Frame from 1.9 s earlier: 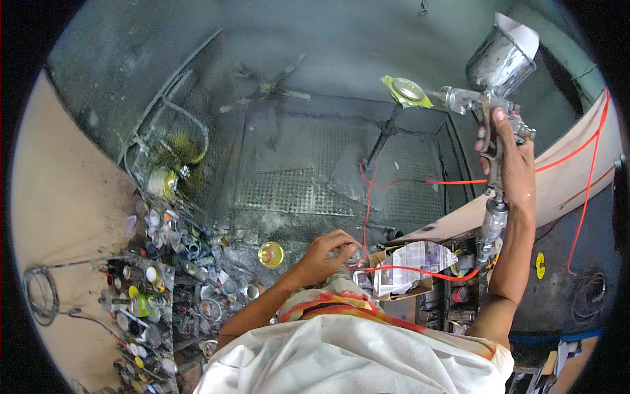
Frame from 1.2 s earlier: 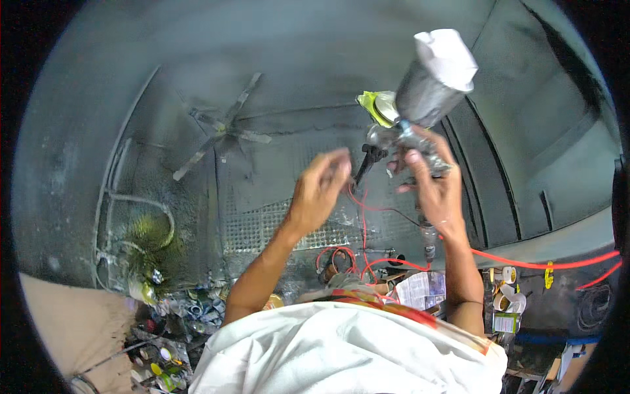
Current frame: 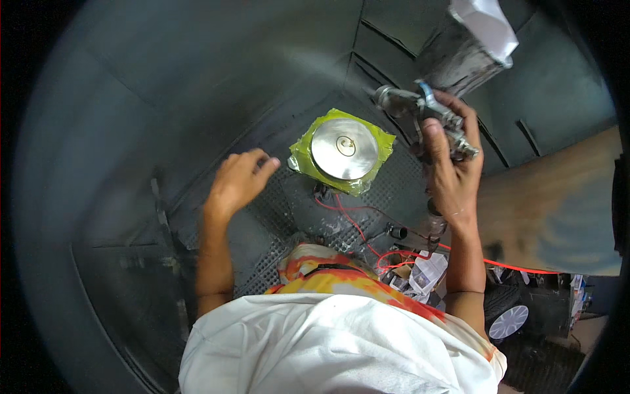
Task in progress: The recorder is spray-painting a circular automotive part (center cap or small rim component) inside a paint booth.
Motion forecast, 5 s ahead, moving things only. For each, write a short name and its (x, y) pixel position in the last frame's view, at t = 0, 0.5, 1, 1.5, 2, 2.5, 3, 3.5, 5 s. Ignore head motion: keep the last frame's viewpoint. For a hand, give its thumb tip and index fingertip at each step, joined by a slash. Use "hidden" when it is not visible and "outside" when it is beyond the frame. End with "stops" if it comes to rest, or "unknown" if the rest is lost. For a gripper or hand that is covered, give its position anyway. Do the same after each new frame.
metal spray gun with paper-topped paint cup: (428, 104) (483, 110) (417, 176) (382, 177) (384, 171) stops
red air hose: (386, 256) (386, 224) (375, 246) (367, 240) (365, 235) (369, 233) (376, 232) (378, 231) (374, 243)
left hand: (276, 161)/(265, 160) (316, 140)/(309, 134) (349, 133)/(348, 119) (344, 131)/(347, 122) (343, 137)/(343, 133) (344, 138)/(344, 132) (349, 136)/(351, 128) (354, 136)/(354, 132) (355, 144)/(358, 140)
right hand: (428, 122)/(433, 102) (489, 126)/(487, 108) (413, 186)/(420, 173) (381, 188)/(388, 176) (383, 182)/(389, 170) (384, 181)/(389, 167) stops

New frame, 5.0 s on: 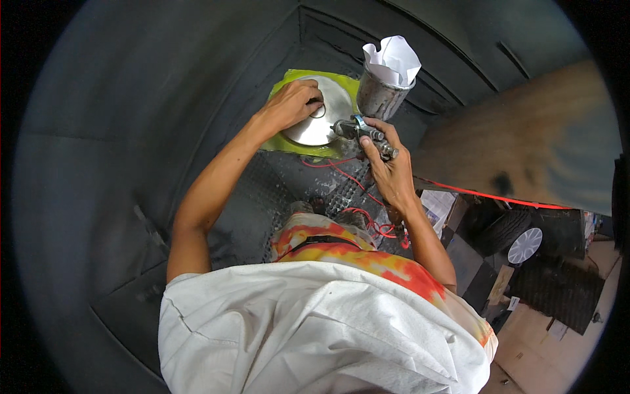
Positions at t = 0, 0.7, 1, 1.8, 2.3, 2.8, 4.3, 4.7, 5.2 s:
metal spray gun with paper-topped paint cup: (363, 128) (348, 101) (351, 104) (332, 111) (340, 145) (421, 171) (425, 229) (442, 223) (438, 222)
red air hose: (368, 218) (368, 219) (366, 219) (361, 222) (354, 224) (375, 231) (401, 246) (403, 257) (400, 256)
left hand: (319, 105)/(321, 99) (317, 102)/(318, 96) (304, 103)/(314, 97) (291, 108)/(300, 93) (295, 104)/(289, 79) (313, 157)/(301, 124) (296, 192)/(306, 193) (307, 173)/(326, 170) (308, 169)/(326, 161)
right hand: (365, 139)/(367, 123) (346, 109)/(350, 98) (351, 112)/(354, 102) (331, 121)/(333, 108) (343, 157)/(343, 139) (418, 186)/(422, 174) (423, 243)/(426, 228) (441, 237)/(445, 223) (437, 237)/(441, 222)

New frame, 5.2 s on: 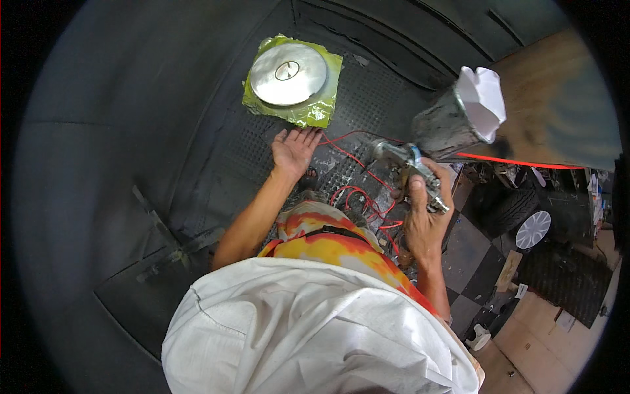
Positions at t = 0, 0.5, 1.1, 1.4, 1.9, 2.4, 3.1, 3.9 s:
metal spray gun with paper-topped paint cup: (413, 161) (414, 148) (390, 158) (406, 146) (405, 145) (443, 140) (387, 144) (392, 145)
red air hose: (371, 202) (381, 192) (362, 188) (363, 197) (371, 187) (362, 194) (347, 188) (357, 183)
left hand: (286, 130)/(306, 121) (265, 128)/(280, 118) (264, 134)/(285, 129) (271, 130)/(298, 124) (231, 121)/(252, 113) (250, 127)/(273, 122) (254, 129)/(278, 123) (228, 116)/(251, 108)
right hand: (413, 177)/(419, 162) (414, 163)/(416, 150) (392, 172)/(394, 159) (403, 162)/(407, 147) (405, 162)/(406, 147) (441, 158)/(442, 146) (388, 160)/(388, 145) (391, 159)/(394, 146)

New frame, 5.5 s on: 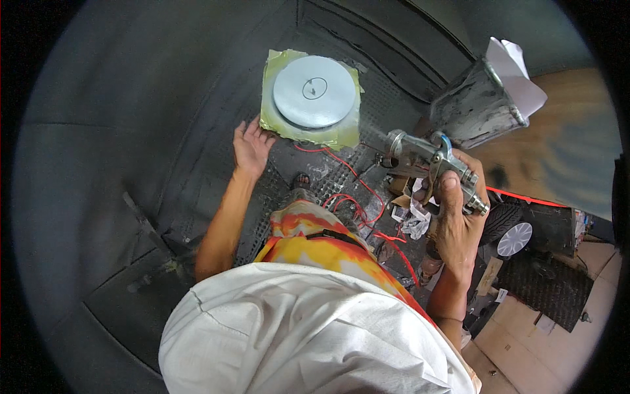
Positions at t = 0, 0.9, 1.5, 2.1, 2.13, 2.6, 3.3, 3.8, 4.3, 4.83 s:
metal spray gun with paper-topped paint cup: (442, 158) (446, 170) (417, 186) (468, 172) (469, 172) (424, 192) (461, 178) (426, 196) (421, 216) (456, 188)
round center cap on yellow masked base: (314, 92) (315, 93) (317, 93) (319, 91) (320, 92) (326, 96) (324, 98) (319, 98) (324, 103) (321, 97)
red air hose: (362, 213) (357, 217) (364, 217) (368, 214) (368, 215) (372, 222) (380, 232) (375, 239) (372, 246) (367, 236)
left hand: (243, 122)/(264, 114) (249, 123)/(268, 119) (292, 154)/(309, 147) (250, 115)/(273, 113) (251, 116)/(273, 114) (303, 162)/(320, 156) (269, 126)/(292, 123) (248, 124)/(276, 118) (274, 147)/(307, 149) (248, 113)/(274, 108)
right hand: (447, 171)/(444, 158) (445, 186)/(447, 172) (419, 201)/(421, 186) (464, 189)/(465, 177) (465, 189)/(465, 177) (424, 208)/(425, 191) (458, 190)/(457, 179) (425, 209)/(429, 195) (418, 235)/(421, 216) (455, 206)/(454, 192)

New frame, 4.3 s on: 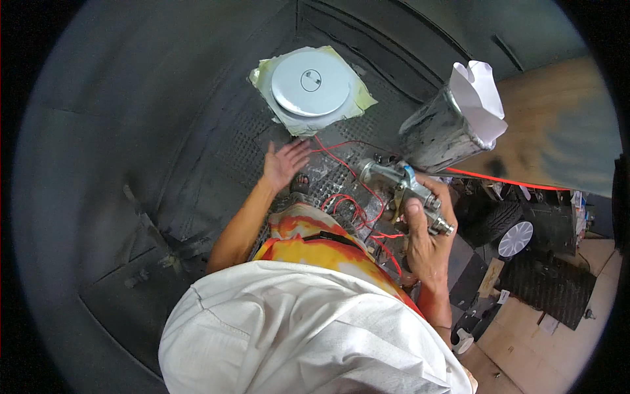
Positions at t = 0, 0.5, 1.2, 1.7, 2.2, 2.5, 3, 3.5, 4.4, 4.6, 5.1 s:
metal spray gun with paper-topped paint cup: (408, 181) (443, 153) (437, 123) (439, 126) (427, 127) (440, 128) (418, 165) (412, 187) (441, 141) (413, 145) (419, 112)
round center cap on yellow masked base: (311, 84) (311, 82) (314, 68) (324, 65) (306, 83) (305, 85) (311, 85) (319, 96) (311, 80) (311, 80) (307, 69)
red air hose: (361, 214) (357, 206) (374, 167) (385, 175) (348, 195) (354, 202) (373, 215) (374, 229) (358, 183) (353, 164) (338, 132)
left hand: (269, 138)/(301, 139) (244, 105)/(270, 101) (250, 108)/(278, 108) (271, 113)/(298, 114) (245, 114)/(273, 115) (238, 85)/(264, 89) (239, 116)/(266, 116) (289, 159)/(320, 163) (282, 149)/(306, 158) (279, 145)/(300, 155) (249, 99)/(275, 103)
right hand: (407, 199)/(409, 182) (442, 169)/(442, 158) (436, 137)/(439, 126) (441, 138)/(439, 130) (423, 144)/(428, 132) (439, 141)/(442, 132) (415, 177)/(419, 167) (410, 201)/(414, 189) (442, 154)/(442, 146) (415, 157)/(415, 148) (420, 121)/(425, 120)

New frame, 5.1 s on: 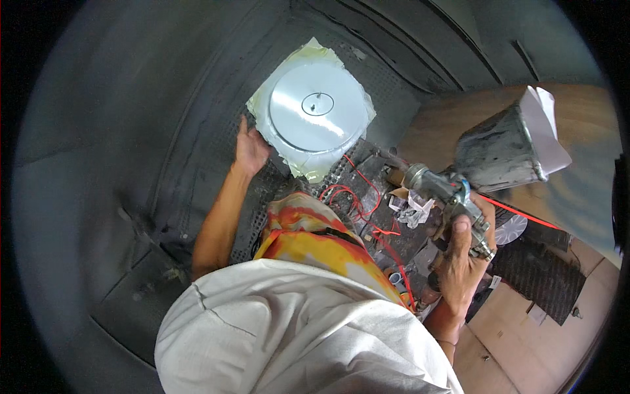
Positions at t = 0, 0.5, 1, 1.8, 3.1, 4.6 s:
metal spray gun with paper-topped paint cup: (458, 193) (448, 187) (455, 208) (461, 240) (453, 248) (409, 102)
round center cap on yellow masked base: (317, 105) (314, 111) (317, 106) (325, 115) (318, 109) (374, 75)
red air hose: (358, 206) (356, 207) (359, 220) (367, 233) (369, 228) (360, 190)
left hand: (241, 114)/(271, 114) (254, 124)/(275, 117) (290, 154)/(312, 154) (250, 137)/(280, 136) (245, 159)/(267, 168) (268, 54)/(273, 88)
right hand: (458, 215)/(461, 199) (447, 208)/(452, 191) (455, 228)/(455, 208) (464, 266)/(461, 238) (453, 267)/(454, 248) (396, 111)/(411, 98)

